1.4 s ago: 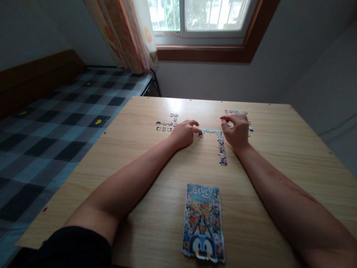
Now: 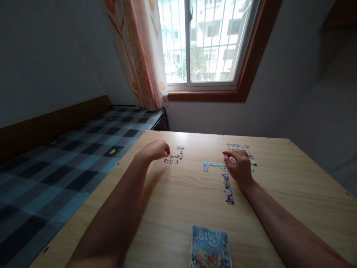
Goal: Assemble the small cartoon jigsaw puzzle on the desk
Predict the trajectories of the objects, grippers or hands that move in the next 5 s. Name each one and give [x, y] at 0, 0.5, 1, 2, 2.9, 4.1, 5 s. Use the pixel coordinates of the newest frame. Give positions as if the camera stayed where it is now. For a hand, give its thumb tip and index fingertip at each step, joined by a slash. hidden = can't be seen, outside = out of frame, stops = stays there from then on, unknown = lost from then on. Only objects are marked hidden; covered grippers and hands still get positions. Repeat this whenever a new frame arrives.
small jigsaw piece: [171, 162] [171, 161] [182, 164] [206, 164] [207, 171] stops
left hand: [165, 156]/[169, 156] [170, 163]/[172, 161] [181, 167]/[176, 163] [208, 163]/[203, 166] [205, 166]/[198, 168] stops
right hand: [225, 154]/[222, 154] [225, 154]/[222, 154] [226, 154]/[223, 154] [212, 164]/[211, 164] [212, 171]/[211, 173] [209, 172]/[207, 172] [210, 170]/[208, 171]

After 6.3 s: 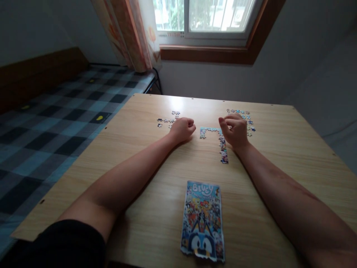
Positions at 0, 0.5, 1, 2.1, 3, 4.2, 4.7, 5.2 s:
small jigsaw piece: [170, 121] [170, 121] [170, 121] [170, 121] [170, 121] [168, 124] [199, 129] [201, 130]
left hand: [192, 126]/[187, 129] [198, 119]/[188, 130] [150, 91]/[146, 101] [161, 112]/[167, 111] [162, 110]/[164, 110] [169, 121]/[167, 121] [199, 129]/[201, 128] [200, 130]/[200, 130]
right hand: [220, 118]/[222, 131] [221, 119]/[218, 133] [221, 119]/[217, 131] [222, 118]/[218, 127] [221, 118]/[220, 131] [221, 117]/[220, 131] [223, 116]/[222, 132] [218, 121]/[214, 121]

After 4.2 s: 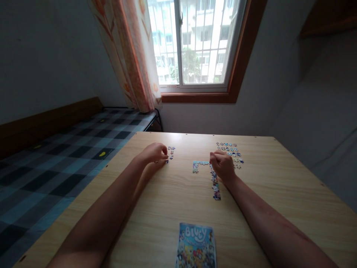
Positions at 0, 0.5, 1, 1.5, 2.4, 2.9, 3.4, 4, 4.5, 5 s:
small jigsaw piece: [167, 160] [194, 165] [195, 166] [195, 165] [194, 165] [193, 172] [193, 174] stops
left hand: [167, 157]/[166, 157] [194, 165]/[196, 164] [194, 166]/[195, 165] [194, 164]/[194, 164] [196, 167]/[196, 165] [193, 168]/[196, 167] [194, 170]/[196, 169] [194, 170]/[196, 169] [192, 166]/[195, 165] [188, 165]/[194, 164]
right hand: [211, 153]/[212, 166] [213, 153]/[215, 166] [210, 157]/[207, 156] [200, 167]/[198, 168] [197, 170]/[195, 170] [195, 176]/[195, 177] [196, 176]/[195, 177] [205, 168]/[198, 169] [207, 166]/[201, 170] [209, 165]/[204, 169]

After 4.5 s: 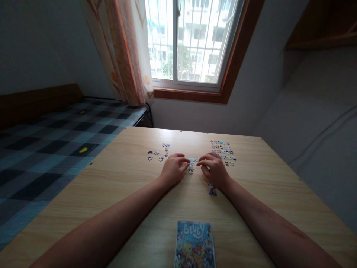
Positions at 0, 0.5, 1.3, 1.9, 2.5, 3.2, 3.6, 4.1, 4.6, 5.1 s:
left hand: [188, 163]/[191, 162] [184, 162]/[190, 161] [181, 168]/[185, 170] [178, 163]/[181, 165] [181, 165]/[184, 170] [182, 165]/[185, 169] [183, 165]/[186, 169] [184, 166]/[187, 171] [185, 168]/[189, 172] [169, 151]/[169, 149]
right hand: [203, 164]/[197, 167] [205, 162]/[200, 167] [211, 163]/[205, 170] [209, 161]/[204, 168] [212, 164]/[207, 171] [214, 165]/[207, 169] [214, 167]/[209, 172] [204, 160]/[205, 161] stops

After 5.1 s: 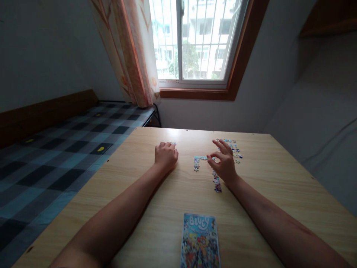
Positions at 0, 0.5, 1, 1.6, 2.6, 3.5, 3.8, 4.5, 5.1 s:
small jigsaw piece: [179, 152] [183, 156] [186, 169] [186, 169] [197, 171] stops
left hand: [176, 149]/[175, 148] [185, 158]/[187, 160] [182, 169]/[186, 169] [182, 168]/[186, 171] [193, 171]/[195, 171] [194, 164]/[195, 163] [198, 169]/[198, 158] [193, 158]/[195, 157] [194, 160]/[197, 158]
right hand: [209, 156]/[210, 160] [209, 157]/[210, 161] [210, 159]/[212, 163] [210, 159]/[212, 164] [201, 168]/[199, 169] [209, 155]/[207, 156] [211, 152]/[209, 154] [212, 152]/[211, 153] [214, 152]/[213, 153]

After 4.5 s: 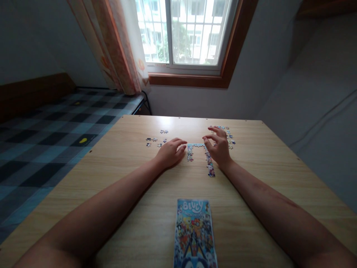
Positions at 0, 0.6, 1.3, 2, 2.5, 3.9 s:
left hand: [185, 145]/[187, 145] [186, 147]/[189, 145] [188, 148]/[190, 145] [185, 143]/[183, 145] [176, 137]/[175, 139] [154, 142]/[155, 140]
right hand: [205, 137]/[203, 140] [207, 138]/[206, 139] [206, 139]/[205, 140] [207, 139]/[208, 146] [213, 141]/[215, 147] [211, 141]/[214, 147]

